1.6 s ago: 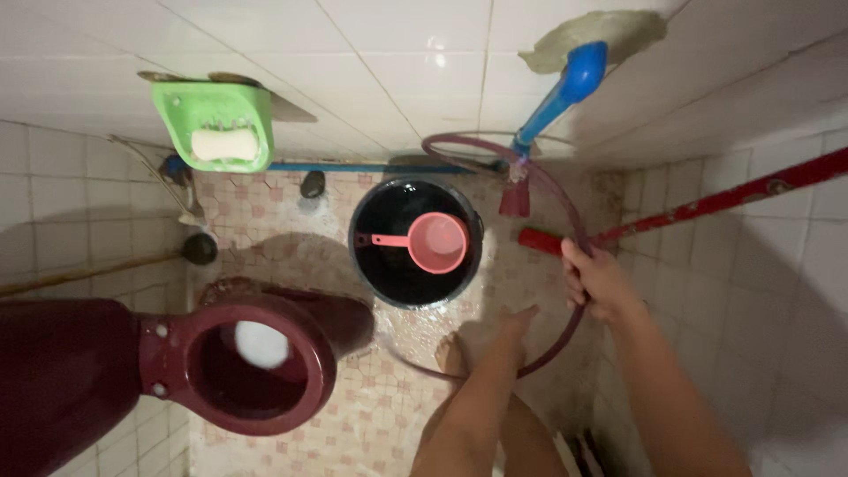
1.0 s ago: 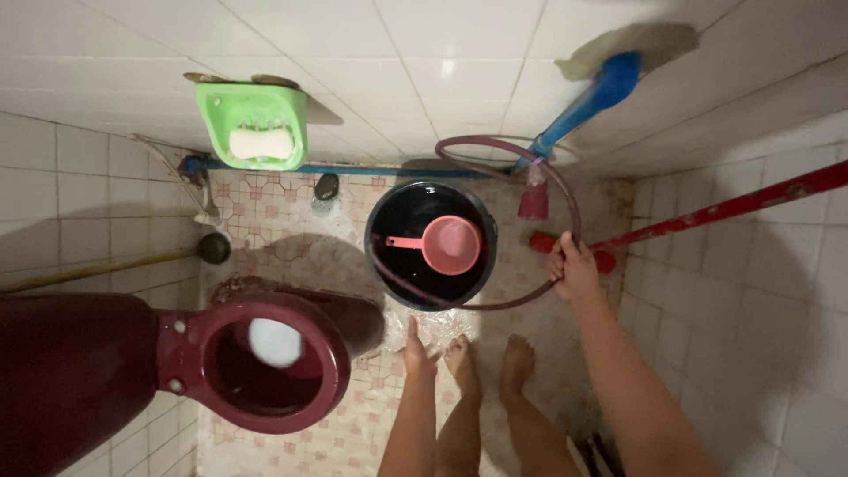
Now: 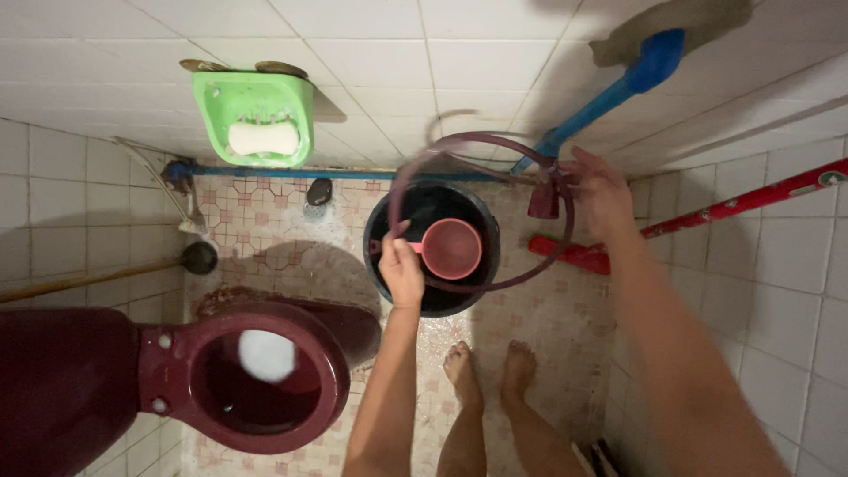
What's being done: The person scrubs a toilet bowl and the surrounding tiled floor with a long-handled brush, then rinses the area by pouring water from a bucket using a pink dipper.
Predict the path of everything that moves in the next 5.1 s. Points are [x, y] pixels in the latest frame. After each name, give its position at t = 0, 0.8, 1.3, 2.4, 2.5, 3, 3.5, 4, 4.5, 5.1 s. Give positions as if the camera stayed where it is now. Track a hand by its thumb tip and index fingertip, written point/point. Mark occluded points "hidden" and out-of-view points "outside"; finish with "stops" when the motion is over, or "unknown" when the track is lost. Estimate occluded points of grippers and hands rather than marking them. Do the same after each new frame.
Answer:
maroon hose: [570, 219] [561, 207] [565, 199] [548, 157] [552, 158] [578, 159] [586, 167] [586, 167] [586, 167] [595, 182]
left hand: [397, 237]/[403, 223] [439, 197]/[448, 164] [448, 191]/[463, 158] [495, 174]/[534, 150] [499, 169]/[540, 148] [496, 183]/[531, 153] [561, 200]/[531, 199] [552, 198]/[555, 195] [561, 196]/[568, 200] [540, 196]/[557, 194]
right hand: [577, 177]/[569, 161] [569, 161]/[569, 158] [572, 163]/[574, 160] [572, 186]/[579, 177] [573, 184]/[572, 176] [568, 203]/[532, 203] [583, 207]/[549, 199] [553, 228]/[536, 232] [529, 220]/[540, 214] [588, 225]/[587, 223]

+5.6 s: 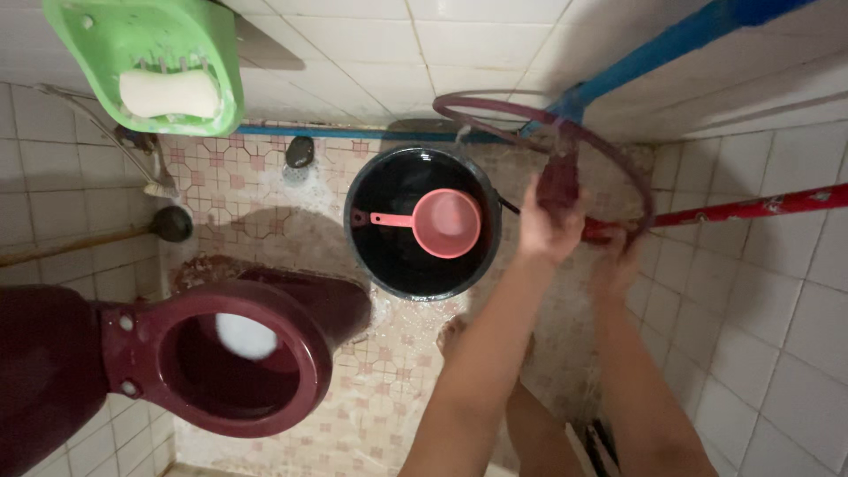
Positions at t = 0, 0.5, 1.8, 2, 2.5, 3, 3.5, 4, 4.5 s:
pink dipper: [445, 223] [445, 223] [445, 223] [445, 223] [445, 223] [435, 223] [382, 278] outside outside
maroon hose: [639, 183] [703, 193] [590, 208] [579, 195] [594, 165] [581, 230] [532, 159] stops
black bucket: [421, 224] [421, 227] [460, 239] stops
left hand: [539, 177]/[561, 177] [396, 282]/[363, 278] [441, 282]/[421, 271] [435, 264]/[404, 240] [469, 270]/[452, 251] [443, 248]/[430, 239] [441, 262]/[431, 253] [296, 379]/[293, 373] outside
right hand: [621, 234]/[621, 227] [700, 258]/[696, 248] [495, 271]/[493, 251] [476, 282]/[465, 255] [470, 254]/[469, 264] [453, 234]/[466, 237] [466, 270]/[468, 265] [365, 436]/[369, 420] outside

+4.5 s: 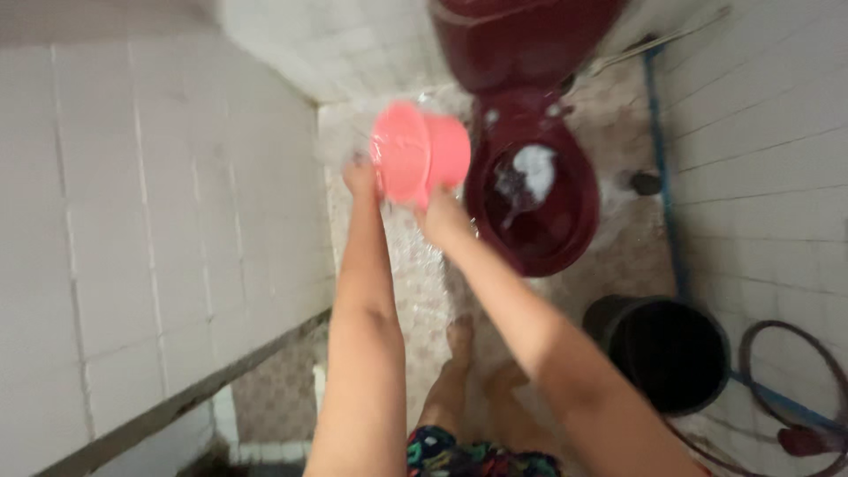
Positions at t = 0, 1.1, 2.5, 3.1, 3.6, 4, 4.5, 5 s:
pink dipper: [419, 154] [447, 253] [708, 377] [686, 362] [715, 356] [719, 278] [833, 132] [619, 323]
left hand: [361, 142]/[346, 142] [412, 241]/[398, 235] [558, 274]/[563, 264] [598, 324]/[601, 317] [594, 310]/[597, 306] [615, 256]/[609, 250] [671, 113]/[660, 75] [532, 273]/[532, 261]
right hand: [415, 207]/[433, 193] [449, 273]/[452, 277] [665, 373]/[661, 390] [634, 357]/[634, 363] [664, 377]/[652, 388] [657, 310]/[665, 305] [738, 205]/[726, 209] [609, 368]/[609, 369]

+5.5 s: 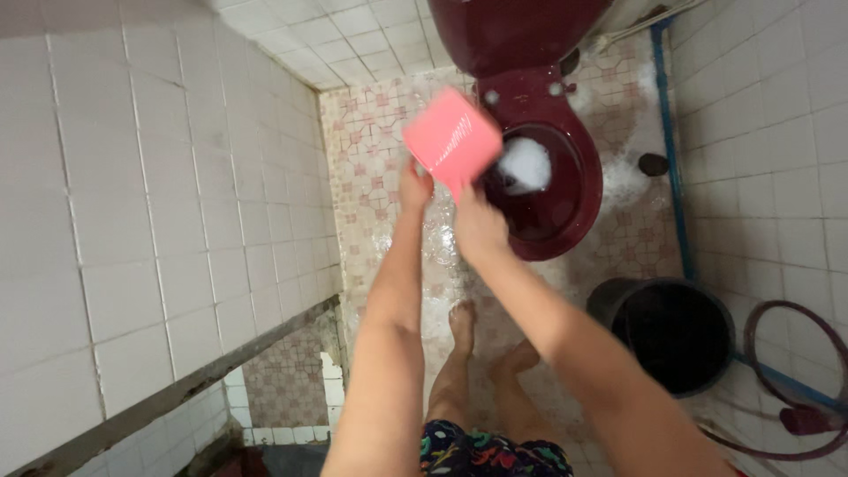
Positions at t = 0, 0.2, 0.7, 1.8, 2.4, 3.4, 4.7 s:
pink dipper: [452, 139] [435, 55] [618, 210] [662, 330] [664, 327] [553, 261] [266, 168]
left hand: [428, 169]/[418, 151] [409, 114]/[397, 94] [522, 223]/[521, 211] [567, 294]/[572, 286] [559, 292]/[566, 284] [524, 296]/[508, 250] [255, 200]/[252, 197]
right hand: [469, 211]/[470, 185] [475, 147]/[476, 134] [598, 280]/[611, 266] [635, 341]/[639, 343] [643, 347]/[639, 355] [554, 252]/[542, 244] [275, 182]/[277, 176]

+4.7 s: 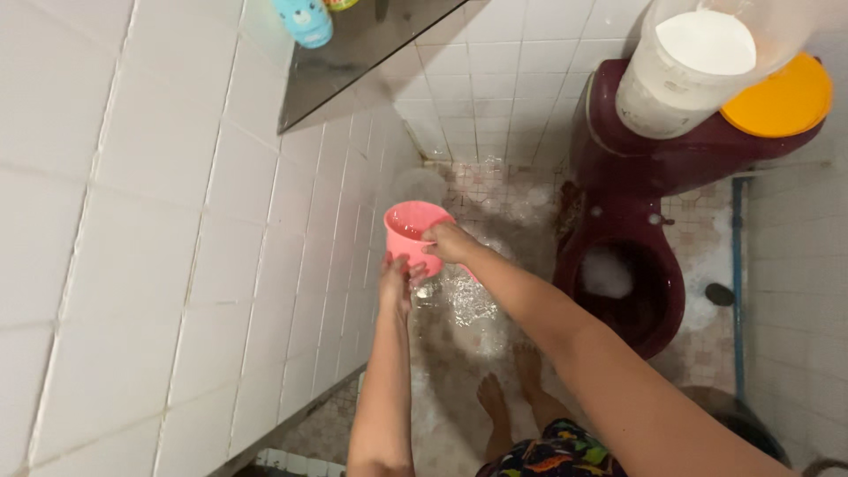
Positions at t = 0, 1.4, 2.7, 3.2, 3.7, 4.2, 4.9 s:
pink dipper: [419, 237] [514, 252] [533, 427] [652, 440] [741, 432] outside outside
left hand: [403, 260]/[394, 254] [428, 335]/[422, 326] [461, 420]/[459, 403] [621, 436]/[582, 409] [703, 432]/[705, 412] [710, 456]/[712, 441] [680, 461]/[685, 458]
right hand: [427, 252]/[429, 247] [515, 271]/[514, 265] [555, 419]/[547, 418] outside outside outside outside

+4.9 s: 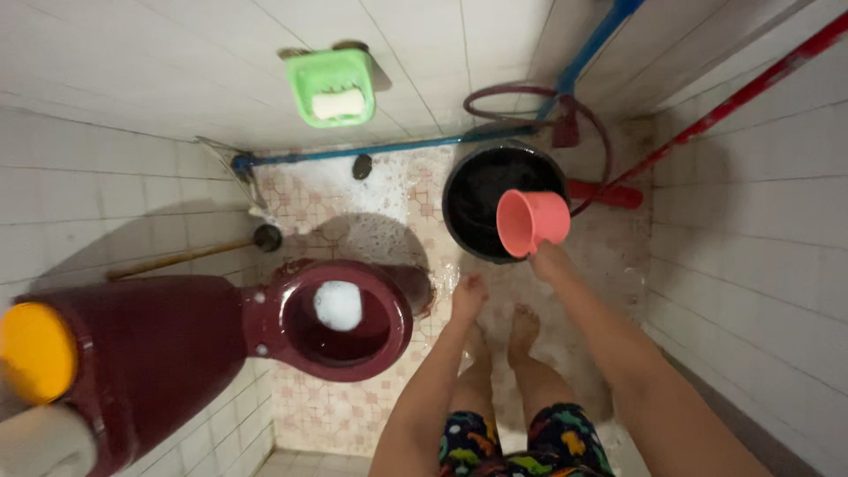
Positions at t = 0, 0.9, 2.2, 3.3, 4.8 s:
pink dipper: [531, 223] [507, 191] [669, 375] [703, 343] [633, 279]
left hand: [483, 282]/[483, 270] [475, 263]/[473, 258] [561, 335]/[560, 328] [517, 306]/[516, 299] [449, 445]/[445, 437]
right hand: [528, 255]/[538, 249] [508, 219]/[514, 223] [651, 372]/[645, 379] [661, 328]/[664, 329] [631, 349]/[645, 322]

